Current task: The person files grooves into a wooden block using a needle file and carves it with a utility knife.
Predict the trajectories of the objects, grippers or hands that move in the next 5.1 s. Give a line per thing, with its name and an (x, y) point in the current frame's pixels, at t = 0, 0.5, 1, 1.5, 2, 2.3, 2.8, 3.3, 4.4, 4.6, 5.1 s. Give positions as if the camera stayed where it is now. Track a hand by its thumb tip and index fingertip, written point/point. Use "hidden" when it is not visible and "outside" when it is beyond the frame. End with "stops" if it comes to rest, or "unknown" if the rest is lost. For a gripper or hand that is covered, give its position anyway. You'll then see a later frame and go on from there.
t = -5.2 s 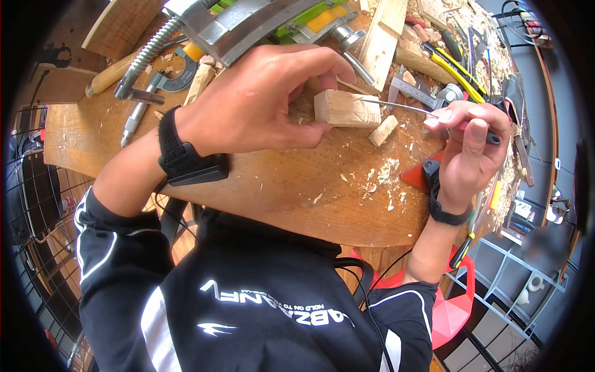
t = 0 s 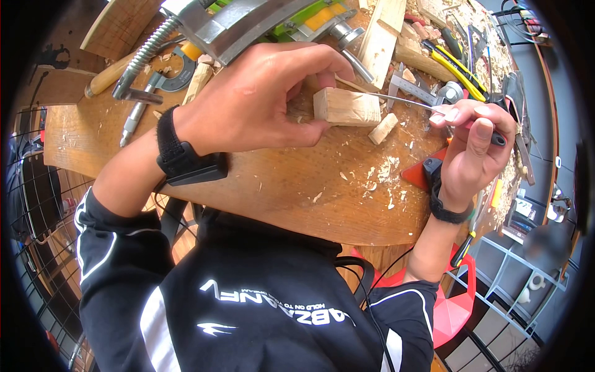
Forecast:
red-handled needle file: (441, 112) (442, 127) (440, 129) (443, 128) (447, 114) (443, 109) (433, 111) (435, 107) (437, 115) (440, 119) (447, 125)
right hand: (484, 126)/(479, 107) (491, 137)/(480, 111) (491, 140)/(481, 112) (497, 140)/(485, 114) (499, 127)/(491, 105) (493, 119)/(483, 97) (482, 104)/(463, 92) (481, 98)/(465, 93) (489, 104)/(468, 95) (494, 116)/(477, 96) (502, 131)/(490, 104)

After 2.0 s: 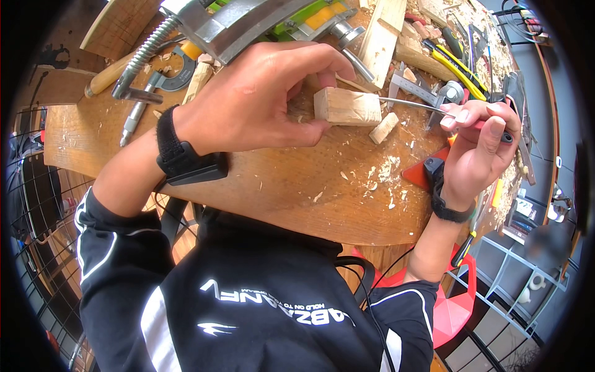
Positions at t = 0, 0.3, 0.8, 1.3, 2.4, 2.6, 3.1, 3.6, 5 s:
grooved wooden block: (348, 107) (347, 107) (348, 110) (348, 112) (348, 111) (348, 110) (349, 113) (349, 120) (351, 122)
red-handled needle file: (448, 113) (444, 108) (434, 110) (436, 107) (438, 115) (441, 118) (448, 124) (445, 126) (446, 120)
right hand: (500, 127)/(492, 104) (494, 119)/(484, 96) (483, 103)/(464, 92) (482, 98)/(466, 93) (490, 104)/(469, 94) (495, 115)/(478, 96) (503, 130)/(491, 104) (498, 132)/(486, 106) (499, 122)/(486, 103)

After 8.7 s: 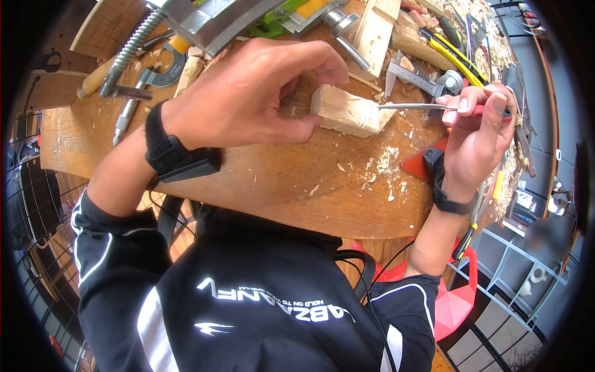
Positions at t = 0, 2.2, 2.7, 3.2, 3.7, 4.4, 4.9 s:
grooved wooden block: (345, 111) (345, 111) (345, 110) (340, 101) (332, 105) (324, 109) (325, 108)
red-handled needle file: (446, 108) (444, 103) (435, 114) (437, 119) (426, 118) (409, 116) (409, 113)
left hand: (303, 116)/(340, 81) (303, 115)/(340, 79) (304, 116)/(338, 79) (308, 122)/(341, 74) (303, 131)/(352, 70) (303, 140)/(325, 69) (302, 139)/(324, 69)
right hand: (501, 102)/(485, 83) (495, 99)/(480, 82) (501, 122)/(481, 95) (506, 130)/(484, 97) (474, 121)/(477, 90) (443, 109)/(437, 100) (453, 102)/(442, 102)

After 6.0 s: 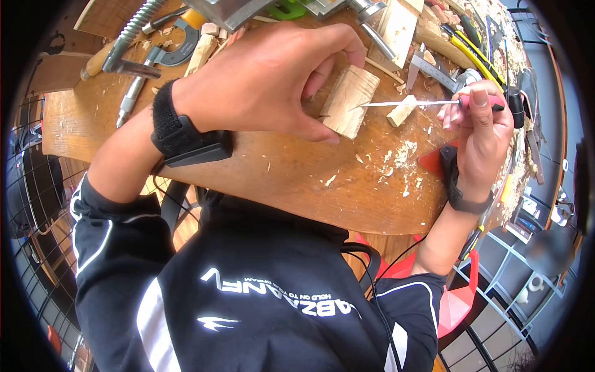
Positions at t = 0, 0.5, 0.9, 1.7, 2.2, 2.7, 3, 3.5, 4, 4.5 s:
red-handled needle file: (437, 102) (441, 111) (436, 116) (444, 115) (406, 96) (394, 103) (400, 102) (405, 102) (398, 101) (404, 103)
left hand: (320, 124)/(358, 62) (318, 124)/(354, 59) (338, 133)/(351, 53) (340, 137)/(354, 56) unknown
right hand: (481, 93)/(463, 95) (485, 104)/(474, 104) (468, 119)/(462, 110) (486, 126)/(472, 117) (432, 107)/(428, 99) (414, 116)/(405, 100) (419, 116)/(411, 103) (422, 118)/(414, 105) (421, 115)/(407, 97) (427, 118)/(411, 99)

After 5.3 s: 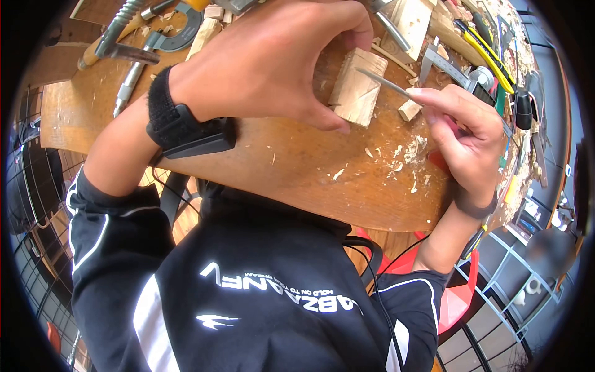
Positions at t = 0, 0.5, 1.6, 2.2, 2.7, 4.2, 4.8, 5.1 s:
red-handled needle file: (406, 94) (415, 97) (399, 90) (415, 115) (427, 109) (483, 66) (451, 50) (451, 50)
left hand: (344, 128)/(372, 46) (348, 131)/(372, 45) (352, 128)/(376, 44) (326, 109)/(387, 53) (331, 116)/(382, 52) (334, 113)/(379, 42) (343, 114)/(380, 47) (339, 112)/(385, 47)
right hand: (434, 115)/(414, 90) (441, 116)/(422, 92) (430, 113)/(411, 87) (444, 133)/(427, 110) (453, 130)/(443, 111) (480, 83)/(488, 64) (488, 79)/(493, 65) (506, 79)/(511, 63)

